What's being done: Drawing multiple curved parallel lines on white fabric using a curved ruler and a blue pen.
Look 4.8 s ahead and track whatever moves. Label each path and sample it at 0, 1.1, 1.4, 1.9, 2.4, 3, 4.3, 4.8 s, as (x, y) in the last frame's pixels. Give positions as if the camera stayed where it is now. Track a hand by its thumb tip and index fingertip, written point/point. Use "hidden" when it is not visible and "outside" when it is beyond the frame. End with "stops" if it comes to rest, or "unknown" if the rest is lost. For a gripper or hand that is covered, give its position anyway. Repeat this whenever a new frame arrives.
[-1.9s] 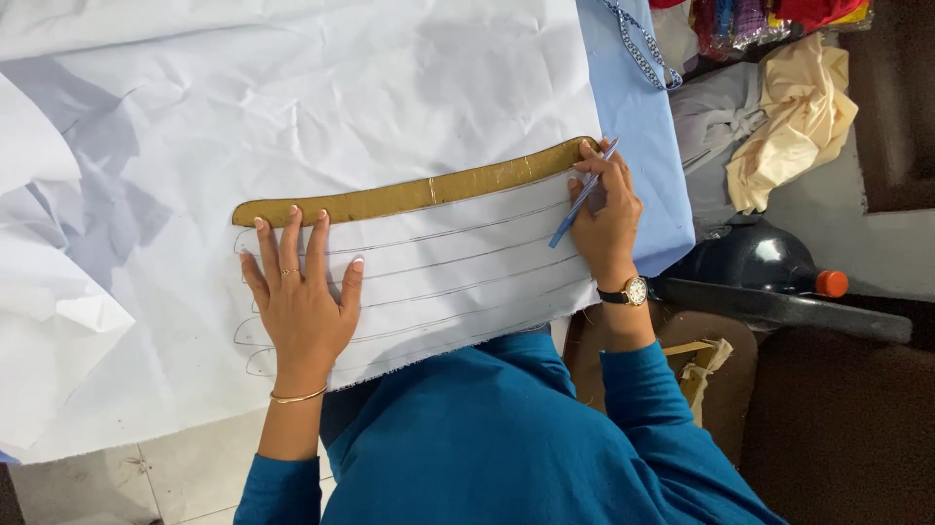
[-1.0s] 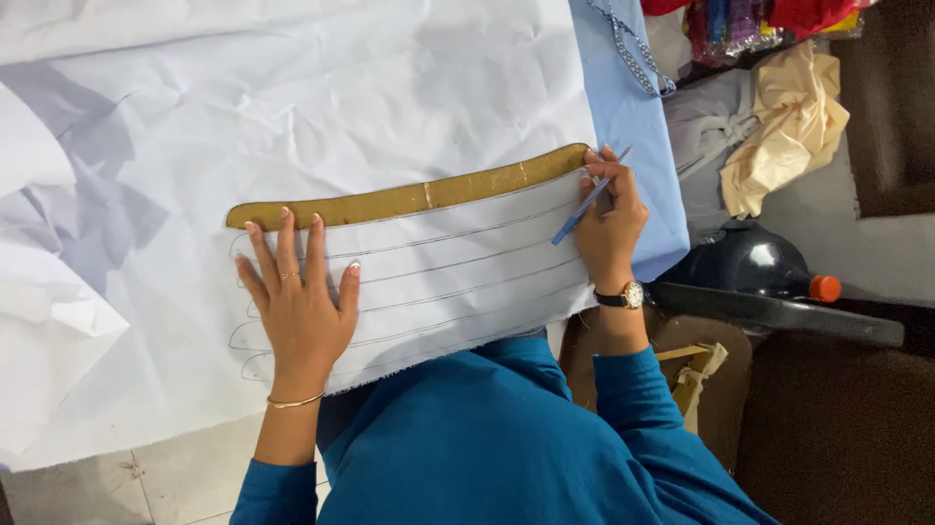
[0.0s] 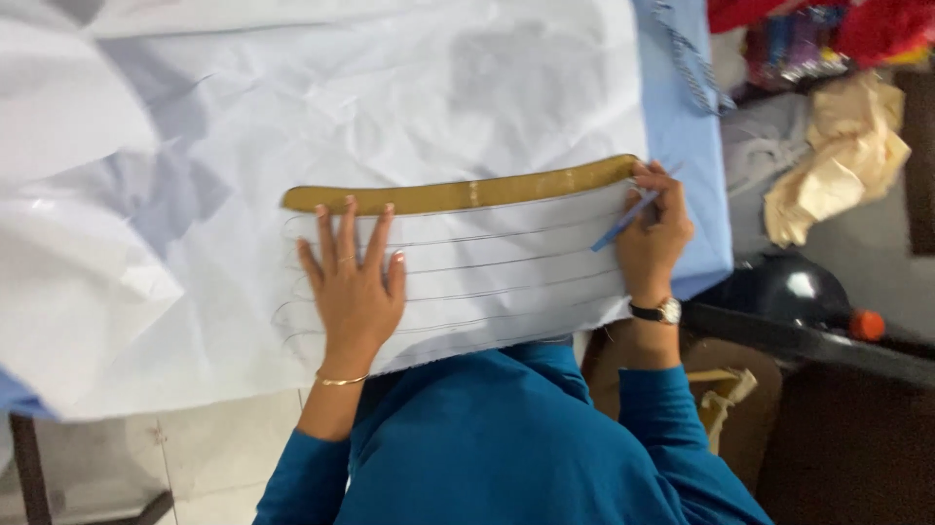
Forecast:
blue pen: (633, 211) (642, 208) (642, 206) (663, 210) (645, 207) stops
left hand: (399, 256)/(393, 209) (401, 257)/(389, 211) (400, 257)/(390, 211) (400, 258)/(390, 212) (400, 257)/(391, 213) (399, 256)/(390, 208) (490, 252)/(481, 201) (486, 248)/(479, 201)
right hand: (634, 187)/(641, 184) (647, 189)/(651, 187) (644, 190)/(650, 187) (653, 190)/(669, 186) (648, 191)/(657, 185) (641, 186)/(654, 187) stops

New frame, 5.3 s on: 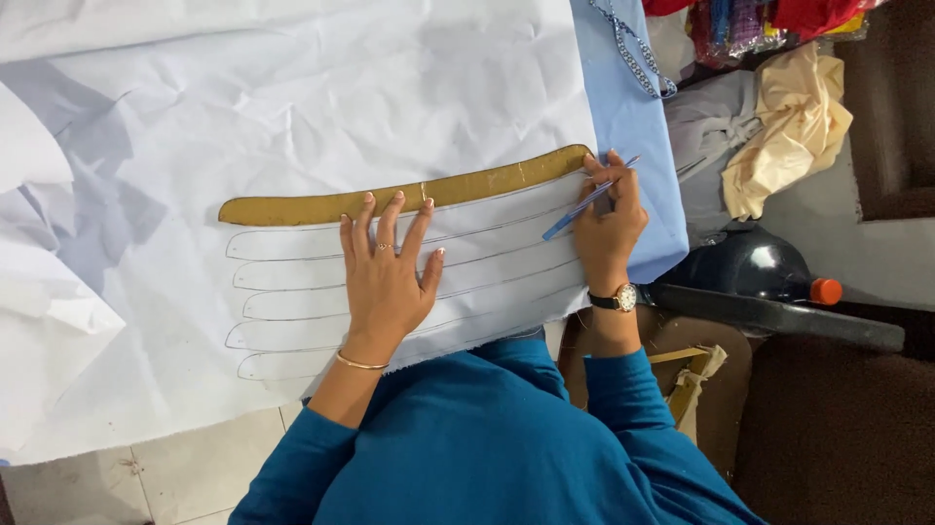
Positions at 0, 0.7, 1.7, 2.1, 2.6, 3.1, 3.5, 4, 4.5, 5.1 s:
blue pen: (589, 200) (602, 187) (504, 146) (486, 153) (433, 163) (398, 164) (379, 159) (359, 171) (298, 178) (249, 181)
right hand: (593, 184)/(597, 183) (618, 165)/(615, 167) (476, 155)/(468, 162) (460, 162)/(456, 165) (399, 177)/(399, 186) (369, 177)/(382, 196) (352, 181)/(367, 197) (330, 191)/(321, 193) (271, 198)/(261, 203) (227, 202)/(218, 210)

